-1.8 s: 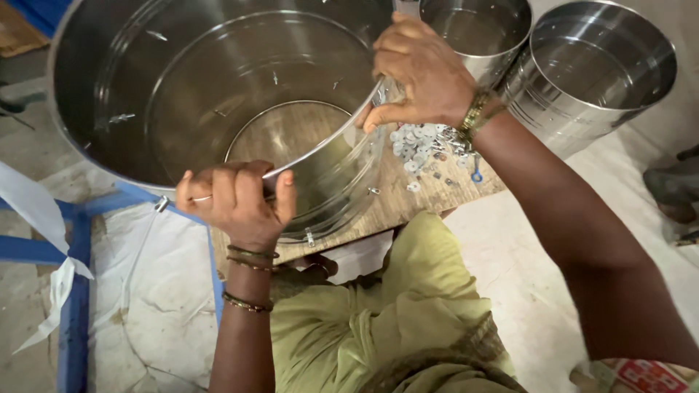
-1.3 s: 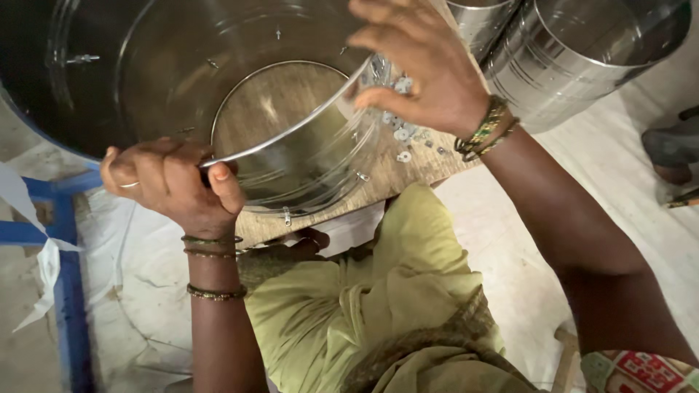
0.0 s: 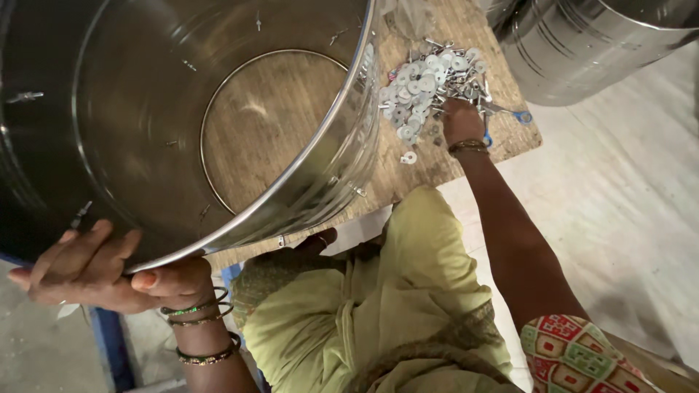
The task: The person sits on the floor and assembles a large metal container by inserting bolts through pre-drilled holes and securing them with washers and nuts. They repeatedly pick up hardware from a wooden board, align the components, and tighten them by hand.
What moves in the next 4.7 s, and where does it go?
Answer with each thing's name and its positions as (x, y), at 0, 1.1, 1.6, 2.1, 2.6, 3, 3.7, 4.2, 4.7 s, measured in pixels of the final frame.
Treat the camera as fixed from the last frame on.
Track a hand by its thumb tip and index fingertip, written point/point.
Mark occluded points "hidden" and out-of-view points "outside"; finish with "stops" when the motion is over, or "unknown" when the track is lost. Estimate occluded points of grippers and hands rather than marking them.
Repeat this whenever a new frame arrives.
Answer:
large steel drum: (197, 115) (192, 122) (190, 126) (157, 150) (205, 253) stops
steel eye bolt: hidden hidden hidden hidden (363, 274) (367, 288) (355, 289) (358, 292) (327, 297)
small white washer: (408, 158) (408, 158) (410, 153) (395, 197) (379, 242) (366, 279) (356, 274) (365, 279) (341, 276)
left hand: (138, 277)/(106, 247) (139, 256)/(136, 224) (142, 258)/(139, 226) (137, 247)/(142, 211) (346, 291)/(342, 277) (349, 288)/(349, 285) (346, 290)/(341, 284) (351, 299)/(347, 289) (327, 325)/(313, 307)
right hand: (446, 114)/(445, 108) (424, 155)/(422, 148) (410, 157)/(417, 145) (421, 167)/(427, 166) (360, 283)/(365, 281) (364, 298)/(355, 287) (365, 294)/(365, 288) (367, 290)/(362, 277) (344, 290)/(339, 284)

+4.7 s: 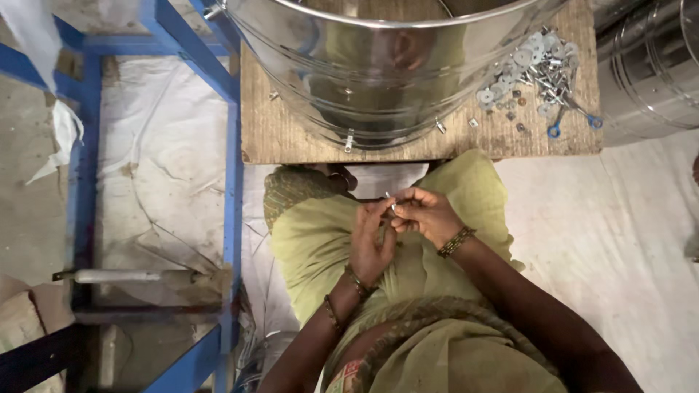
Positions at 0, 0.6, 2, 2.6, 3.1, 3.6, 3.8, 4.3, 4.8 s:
large steel drum: (377, 49) (377, 49) (377, 49) (377, 49) outside outside outside outside outside
steel eye bolt: (390, 202) (375, 160) (346, 101) (346, 98) (349, 93) (347, 97) (341, 100) (331, 95) (336, 91)
small white washer: (388, 202) (376, 164) hidden hidden hidden hidden hidden hidden hidden
thin metal washer: hidden hidden (391, 163) (394, 170) (392, 179) hidden hidden hidden hidden
left hand: (389, 223)/(390, 197) (378, 185)/(363, 163) (339, 125)/(336, 122) (339, 114)/(336, 110) (344, 109)/(359, 109) (346, 110)/(349, 114) (340, 110)/(344, 114) (335, 97)/(337, 109) (340, 94)/(341, 108)
right hand: (402, 205)/(395, 200) (384, 169)/(382, 159) (398, 173)/(391, 160) (400, 178)/(391, 170) (400, 183)/(391, 179) (472, 166)/(466, 159) (516, 153)/(514, 150) (529, 152)/(528, 149) (528, 131)/(525, 128)

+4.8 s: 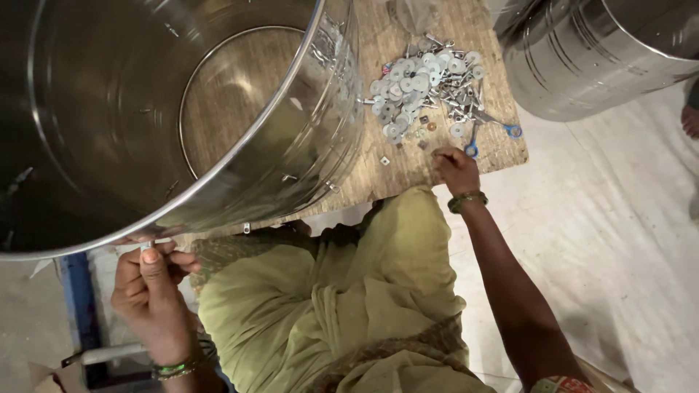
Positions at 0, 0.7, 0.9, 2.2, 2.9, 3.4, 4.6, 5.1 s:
large steel drum: (169, 109) (167, 107) (165, 106) (176, 110) (161, 114) (170, 114) (128, 94) (133, 84)
steel eye bolt: (147, 245) (152, 243) (152, 242) (158, 237) (168, 240) (189, 237) stops
left hand: (148, 250)/(164, 252) (156, 249)/(173, 247) (156, 249)/(173, 244) (163, 254)/(178, 247) (171, 249)/(188, 247) (193, 246)/(214, 245) (183, 245)/(211, 249) (184, 245)/(210, 247)
right hand: (438, 157)/(436, 153) (401, 126)/(397, 116) (402, 140)/(397, 129) (423, 118)/(419, 112) (422, 116)/(422, 119) (446, 62)/(433, 56) (167, 216)/(178, 222) (173, 211)/(184, 224)

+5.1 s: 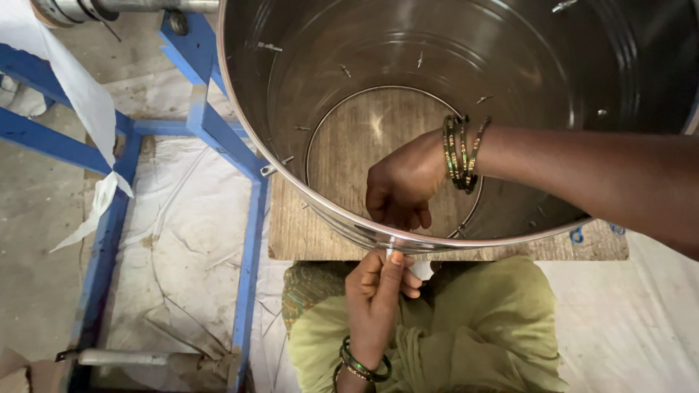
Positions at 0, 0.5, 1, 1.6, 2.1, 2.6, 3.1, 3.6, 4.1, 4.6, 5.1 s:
large steel drum: (442, 109) (444, 102) (442, 101) stops
right hand: (397, 220)/(390, 234) (388, 235)/(386, 237) (376, 232)/(402, 228) (382, 230)/(401, 227) (379, 234)/(390, 234) (382, 233)/(383, 231) (381, 231)/(395, 233) (372, 232)/(397, 231) (380, 235)/(395, 235) (384, 234)/(386, 236) (344, 210)/(380, 230)

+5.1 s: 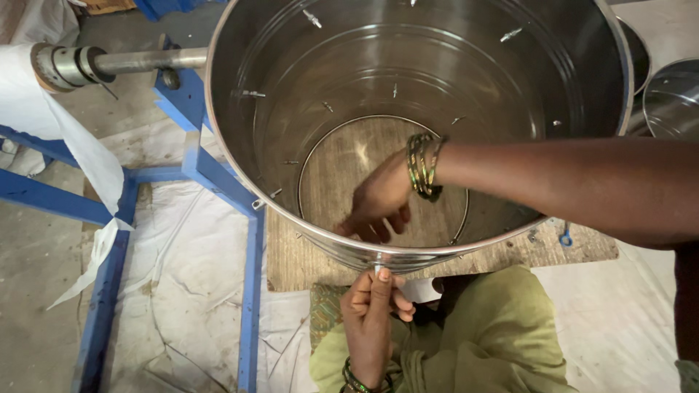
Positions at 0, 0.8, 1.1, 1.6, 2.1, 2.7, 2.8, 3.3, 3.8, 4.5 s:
right hand: (337, 232)/(373, 248) (336, 228)/(381, 250) (343, 242)/(382, 257) (338, 241)/(387, 258) (334, 238)/(386, 259) (377, 261)/(394, 255) (379, 264)/(394, 256) (369, 260)/(392, 257) (382, 261)/(397, 258) (387, 258)/(404, 254)

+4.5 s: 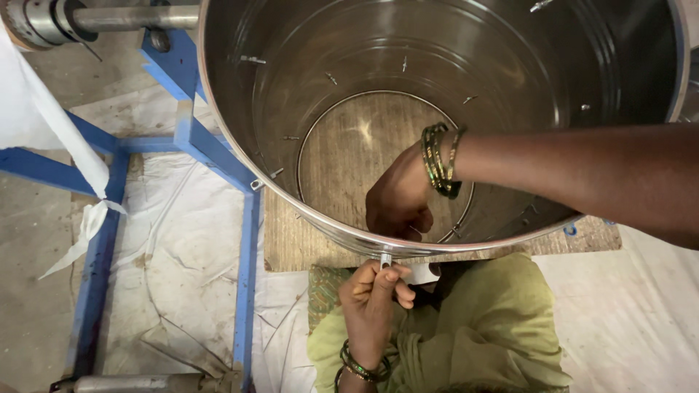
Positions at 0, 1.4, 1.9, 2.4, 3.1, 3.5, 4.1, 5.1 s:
large steel drum: (431, 107) (432, 106) (432, 107) (433, 105) (434, 106) (431, 113) (433, 116) (429, 141)
left hand: (391, 265)/(404, 272) (390, 265)/(401, 275) (390, 266)/(401, 275) (391, 267)/(402, 275) (391, 265)/(400, 273) (391, 265)/(395, 270) (389, 267)/(391, 270) (397, 283)/(397, 282)
right hand: (391, 245)/(408, 242) (377, 241)/(392, 246) (389, 243)/(390, 248) (388, 249)/(401, 248) (391, 235)/(377, 245) (386, 238)/(370, 243) (406, 234)/(385, 243) (375, 96)/(370, 77)

